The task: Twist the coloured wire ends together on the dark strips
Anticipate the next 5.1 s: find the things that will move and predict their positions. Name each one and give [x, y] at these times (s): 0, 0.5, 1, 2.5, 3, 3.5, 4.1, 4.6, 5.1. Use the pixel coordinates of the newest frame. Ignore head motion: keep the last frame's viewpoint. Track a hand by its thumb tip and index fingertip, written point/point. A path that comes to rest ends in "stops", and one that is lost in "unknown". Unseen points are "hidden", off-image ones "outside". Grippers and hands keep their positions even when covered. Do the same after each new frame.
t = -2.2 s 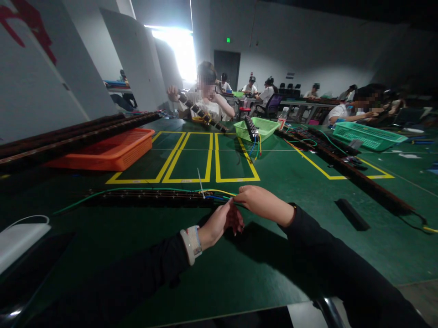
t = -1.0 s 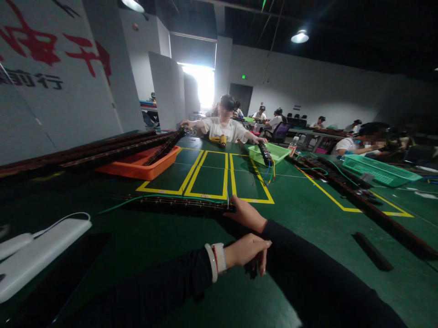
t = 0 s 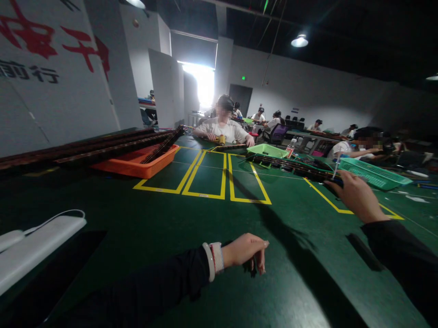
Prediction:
short dark strip with green wire and white tie: [291, 166] [283, 162] hidden [268, 156] stops
short dark strip with coloured wire ends: [163, 147] [163, 147] [163, 147] [174, 144] [176, 142] [173, 140] [187, 139] [191, 167] [196, 201]
left hand: [271, 241]/[263, 264] [269, 240]/[263, 260] [266, 237]/[264, 254] [162, 155]/[154, 154] [162, 158]/[158, 158] [165, 149]/[151, 149] [170, 141]/[154, 131] unknown
right hand: [328, 182]/[328, 172] [290, 167]/[297, 169] unknown

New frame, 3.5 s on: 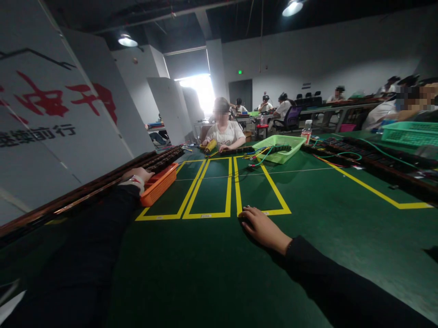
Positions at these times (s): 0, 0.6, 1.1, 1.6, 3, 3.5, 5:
short dark strip with coloured wire ends: [161, 162] [167, 161] [174, 194] [182, 239] [186, 247] [179, 262] [188, 257]
left hand: [159, 172]/[145, 176] [155, 165]/[137, 160] unknown
right hand: [245, 224]/[240, 216] [246, 223]/[240, 216] [250, 214]/[250, 199] [247, 227]/[251, 225] [274, 256]/[264, 253] [275, 281]/[267, 271] [287, 302]/[276, 281]

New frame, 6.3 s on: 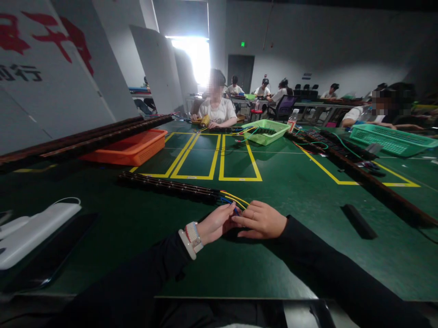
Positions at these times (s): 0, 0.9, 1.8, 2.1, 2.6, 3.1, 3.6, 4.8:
short dark strip with coloured wire ends: [174, 187] [172, 187] [172, 187] [170, 188] [186, 190] [185, 189] [188, 184] [269, 126]
left hand: [237, 204]/[239, 210] [240, 208]/[245, 216] [239, 210]/[243, 216] [238, 206]/[245, 212] [217, 190]/[223, 189] [217, 191]/[223, 190] [210, 188]/[219, 185] [223, 192]/[237, 195]
right hand: [241, 236]/[234, 219] [246, 210]/[242, 213] [237, 202]/[238, 201] [238, 200]/[237, 200] [254, 206]/[257, 205] [229, 191]/[232, 207] [227, 185]/[220, 189] [277, 124]/[277, 127]

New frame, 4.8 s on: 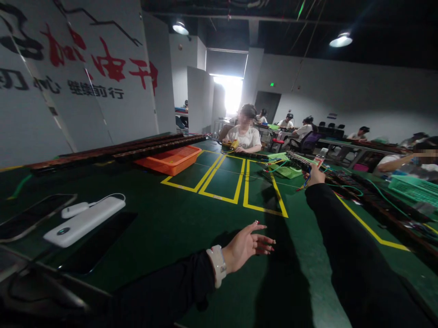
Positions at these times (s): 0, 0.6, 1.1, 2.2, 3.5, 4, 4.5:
short dark strip with coloured wire ends: [301, 163] [291, 152] [296, 153] stops
long dark strip with coloured wire ends: [123, 151] [123, 151] [123, 151] hidden hidden [167, 149] hidden
left hand: [256, 222]/[267, 228] [257, 223]/[268, 229] [258, 217]/[260, 220] unknown
right hand: [311, 163]/[311, 166] [298, 158]/[291, 158] [257, 222]/[253, 208] [257, 222]/[254, 211] stops

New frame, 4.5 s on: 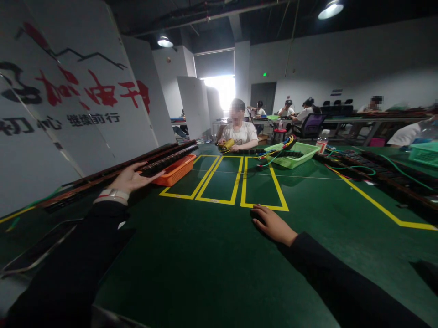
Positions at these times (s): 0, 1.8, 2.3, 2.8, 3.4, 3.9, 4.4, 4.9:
long dark strip with coloured wire ends: hidden hidden [182, 245] [208, 211] [182, 207] [165, 209] [171, 209] [172, 213]
right hand: [255, 221]/[251, 211] [253, 218]/[249, 196] [244, 222]/[234, 205] [244, 216]/[242, 201] [187, 220]/[194, 207] [237, 213]/[240, 211] [252, 226]/[249, 222] [252, 228]/[251, 229]

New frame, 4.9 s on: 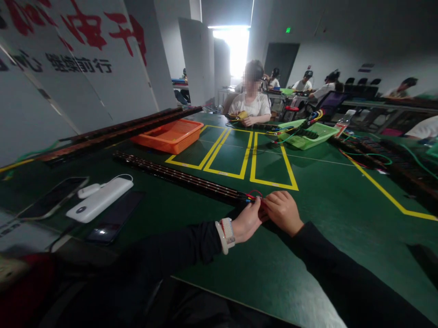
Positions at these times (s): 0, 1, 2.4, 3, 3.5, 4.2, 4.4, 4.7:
left hand: [261, 197]/[264, 202] [259, 196]/[260, 202] [259, 197]/[269, 201] [259, 197]/[268, 204] [261, 198]/[269, 202] [272, 206]/[278, 219] [272, 206]/[278, 217] [269, 202]/[278, 210]
right hand: [264, 202]/[261, 203] [265, 207]/[266, 208] [270, 210]/[276, 210] [270, 194]/[273, 203] [275, 199]/[283, 210] [271, 203]/[276, 204] [269, 203]/[272, 190] [265, 200]/[267, 197]

